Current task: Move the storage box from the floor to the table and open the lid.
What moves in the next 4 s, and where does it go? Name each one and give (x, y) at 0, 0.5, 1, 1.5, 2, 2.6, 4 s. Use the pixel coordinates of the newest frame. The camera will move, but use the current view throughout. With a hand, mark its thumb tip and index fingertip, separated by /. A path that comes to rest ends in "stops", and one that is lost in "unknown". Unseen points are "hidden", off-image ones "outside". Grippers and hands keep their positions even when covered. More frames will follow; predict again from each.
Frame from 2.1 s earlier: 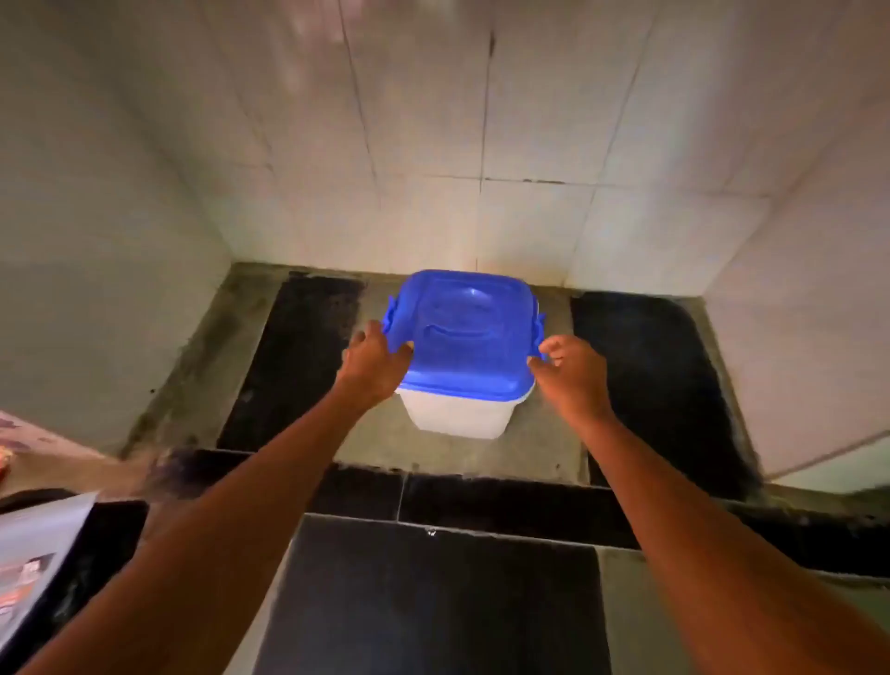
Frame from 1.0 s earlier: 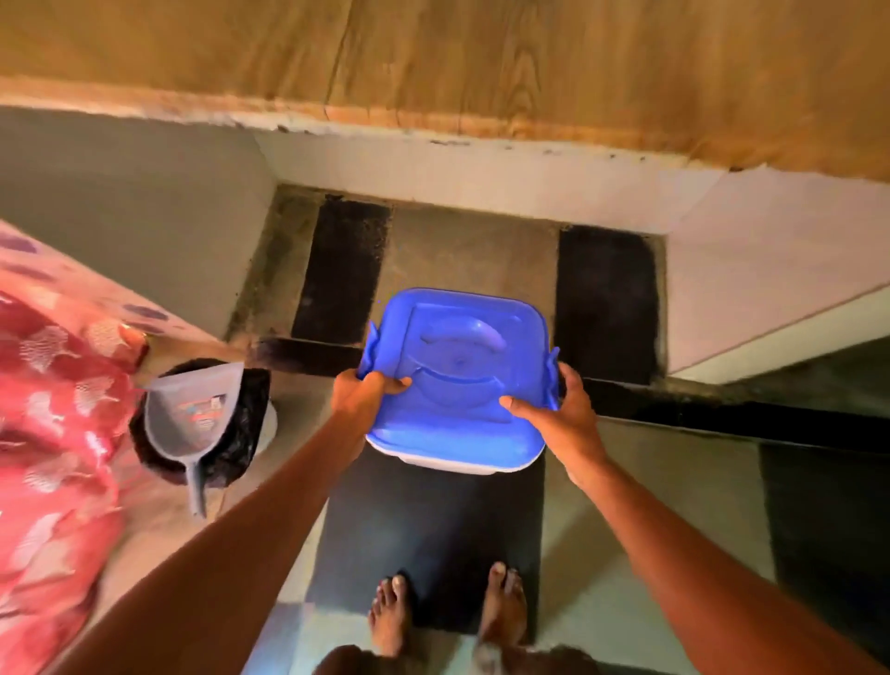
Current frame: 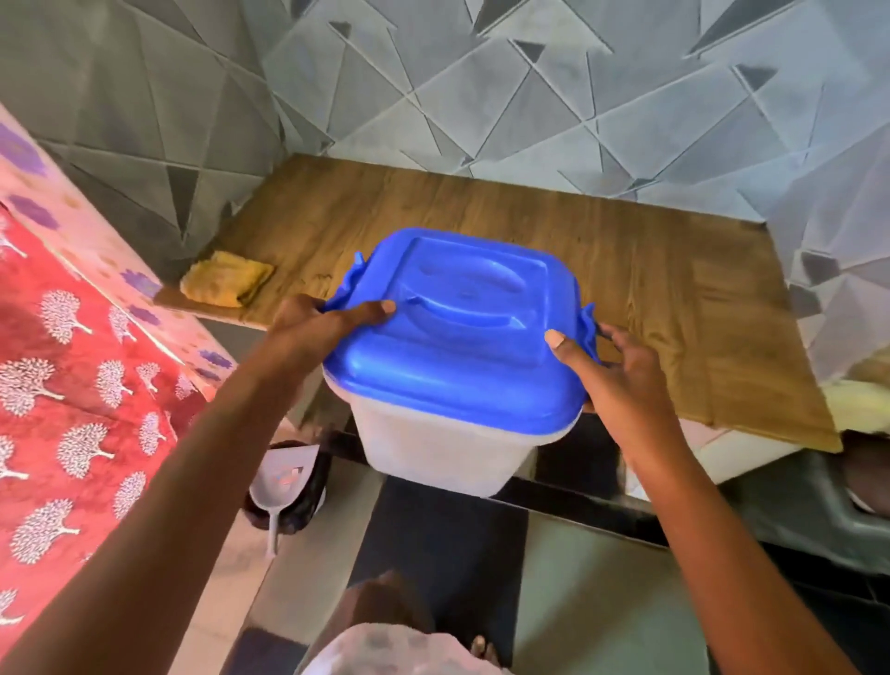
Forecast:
translucent white storage box: (445, 431) (462, 246) (489, 201) (498, 207) (508, 175) stops
blue plastic lid: (459, 327) (480, 164) (504, 134) (510, 142) (512, 145) (512, 145) (512, 104)
left hand: (394, 309)/(369, 320) (431, 142)/(413, 163) (464, 118)/(446, 137) (471, 105)/(437, 108) (477, 97)/(457, 96) (477, 99)/(458, 99) (448, 106)/(464, 107)
right hand: (550, 335)/(570, 324) (549, 155)/(564, 159) (571, 128)/(570, 132) (582, 111)/(593, 119) (586, 125)/(579, 141) (597, 148)/(581, 158) (583, 116)/(571, 126)

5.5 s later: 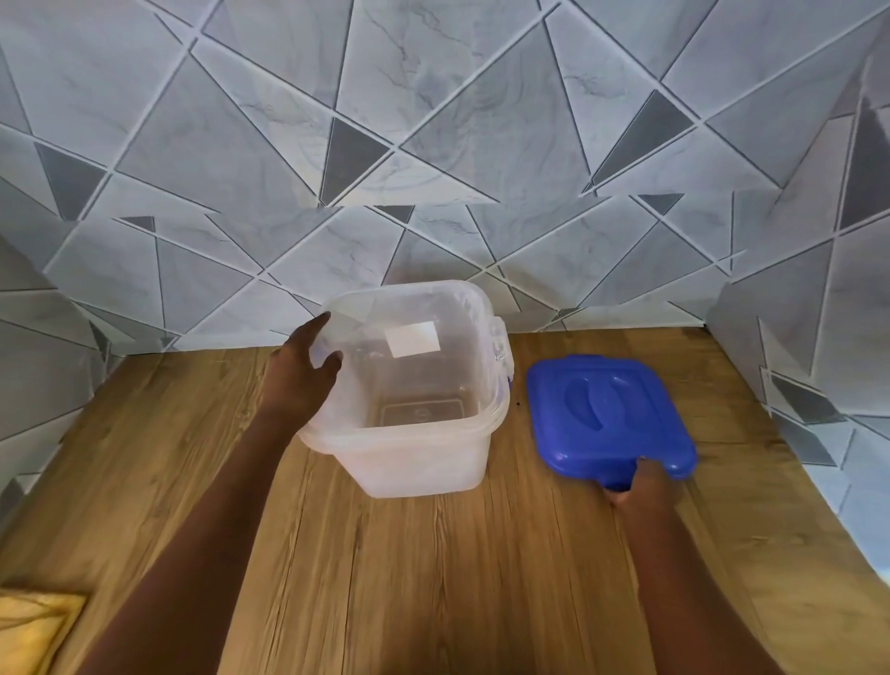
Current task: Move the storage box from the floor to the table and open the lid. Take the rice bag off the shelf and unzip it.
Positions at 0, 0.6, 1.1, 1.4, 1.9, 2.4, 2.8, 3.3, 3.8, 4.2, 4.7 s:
left hand: (338, 351)/(325, 313) (338, 344)/(332, 317) (259, 268)/(279, 262) outside unknown
right hand: (635, 454)/(639, 448) (605, 423)/(617, 419) (445, 263)/(439, 253) (132, 133)/(107, 123) outside unknown

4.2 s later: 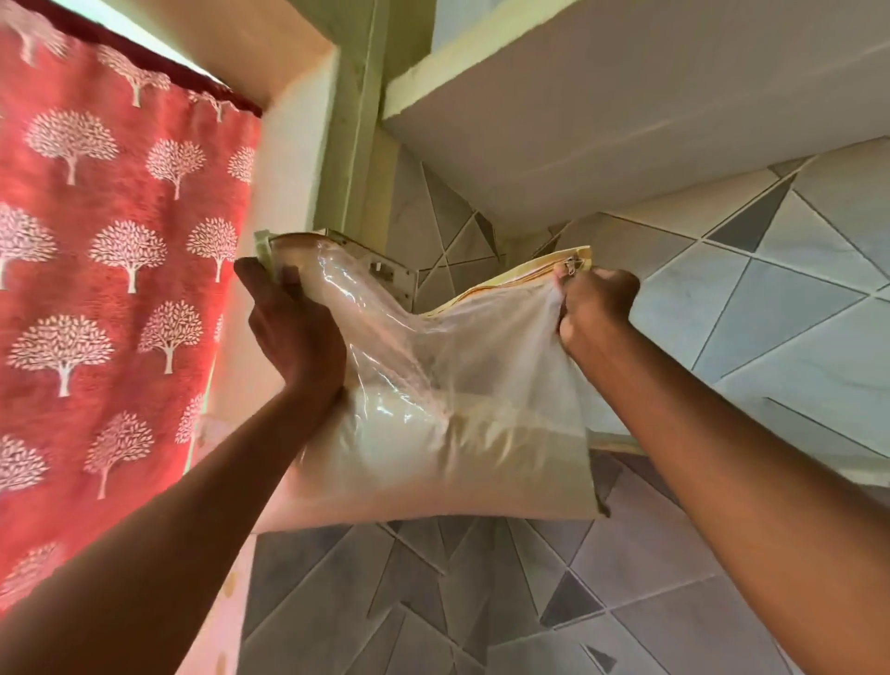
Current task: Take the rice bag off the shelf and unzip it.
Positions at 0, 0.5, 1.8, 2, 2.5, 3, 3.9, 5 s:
clear zippered rice bag: (438, 397) (450, 642) outside outside outside outside outside outside
left hand: (272, 286)/(263, 276) (243, 455)/(245, 461) outside outside outside outside outside outside
right hand: (555, 278)/(560, 274) (600, 460)/(617, 452) outside outside outside outside outside outside

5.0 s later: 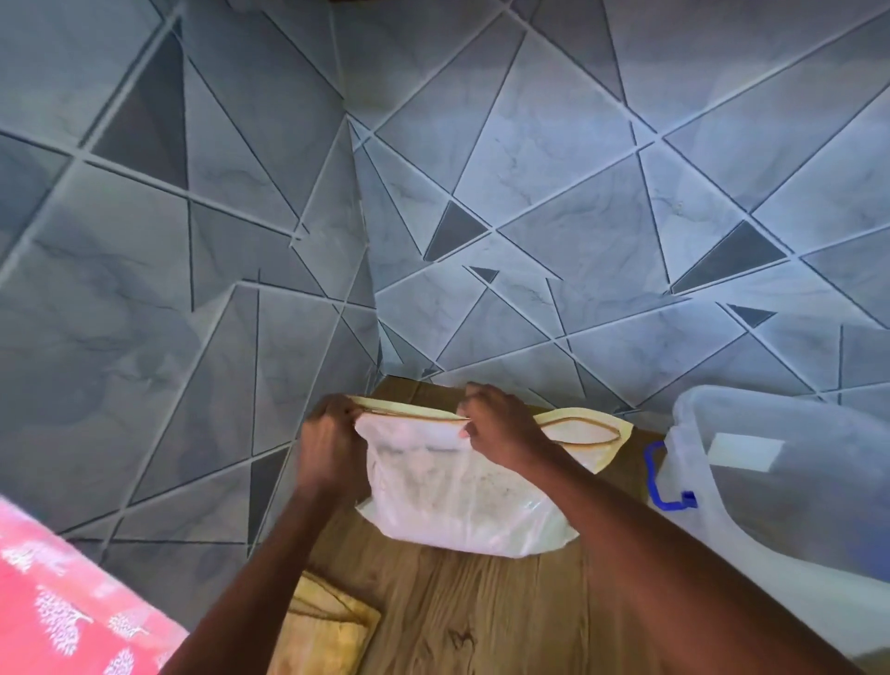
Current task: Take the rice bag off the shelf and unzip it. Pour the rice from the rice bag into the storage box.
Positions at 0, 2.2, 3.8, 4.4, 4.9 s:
clear zippered rice bag: (466, 480) (495, 321) (686, 301) (707, 305) (720, 300)
left hand: (359, 420)/(354, 422) (336, 278)/(364, 279) (485, 190)/(478, 205) (525, 164)/(511, 181) (538, 151)/(527, 172)
right hand: (469, 430)/(465, 416) (559, 210)/(578, 241) (782, 204)/(847, 227) (821, 240)/(851, 247) (841, 240)/(867, 244)

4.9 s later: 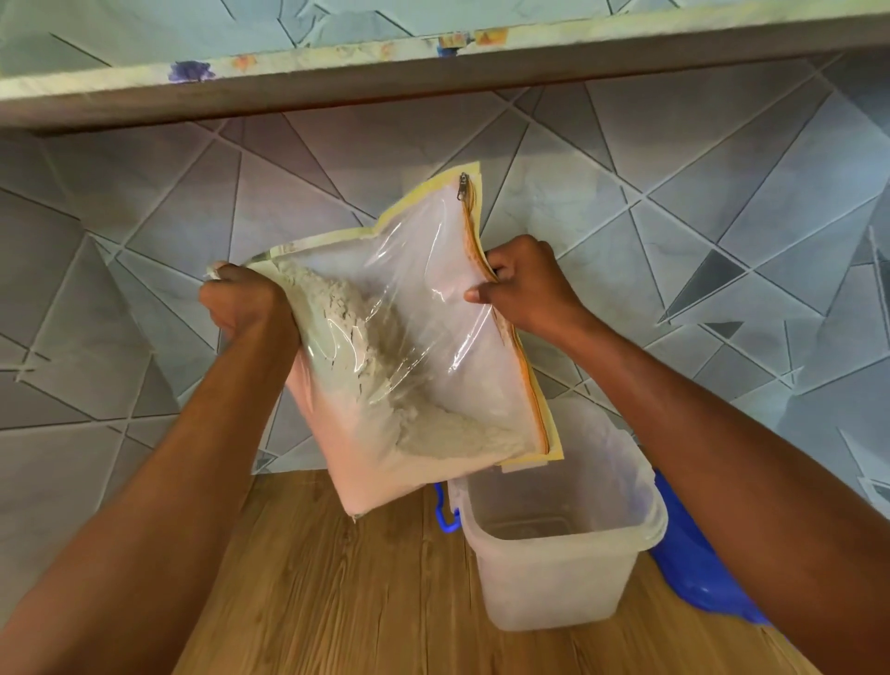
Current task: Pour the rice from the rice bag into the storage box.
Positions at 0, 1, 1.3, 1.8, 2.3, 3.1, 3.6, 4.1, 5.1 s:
clear zippered rice bag: (406, 351) (412, 349) (416, 352) (425, 348) (433, 350) (444, 352) (451, 348) (452, 346) (454, 338)
left hand: (217, 263)/(230, 276) (232, 254)/(238, 272) (238, 249)/(252, 267) (252, 235)/(267, 256) (263, 224)/(281, 248) (285, 209)/(299, 233) (300, 201)/(317, 224) (305, 189)/(320, 214) (320, 173)/(321, 189)
right hand: (460, 293)/(482, 291) (476, 305)/(485, 295) (482, 314)/(503, 310) (497, 319)/(519, 311) (503, 330)/(527, 311) (516, 339)/(542, 319) (530, 340)/(556, 330) (533, 333)/(558, 336) (540, 322)/(571, 341)

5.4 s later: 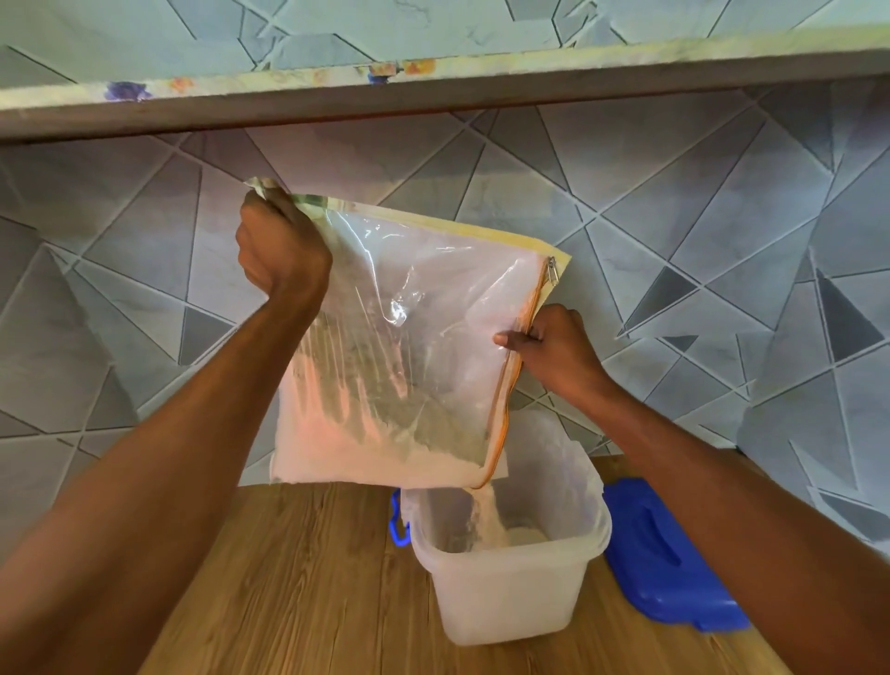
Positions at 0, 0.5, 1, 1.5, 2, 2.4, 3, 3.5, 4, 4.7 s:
left hand: (267, 184)/(272, 200) (269, 180)/(281, 202) (279, 160)/(293, 188) (278, 147)/(291, 179) (290, 155)/(295, 184) (293, 158)/(294, 183) (289, 172)/(291, 195) (288, 167)/(294, 197) (295, 169)/(299, 195) (275, 162)/(281, 189)
right hand: (488, 336)/(519, 348) (493, 337)/(523, 351) (489, 328)/(518, 345) (492, 331)/(532, 349) (487, 333)/(524, 351) (492, 329)/(521, 346) (483, 332)/(519, 343) (476, 335)/(515, 345) stops

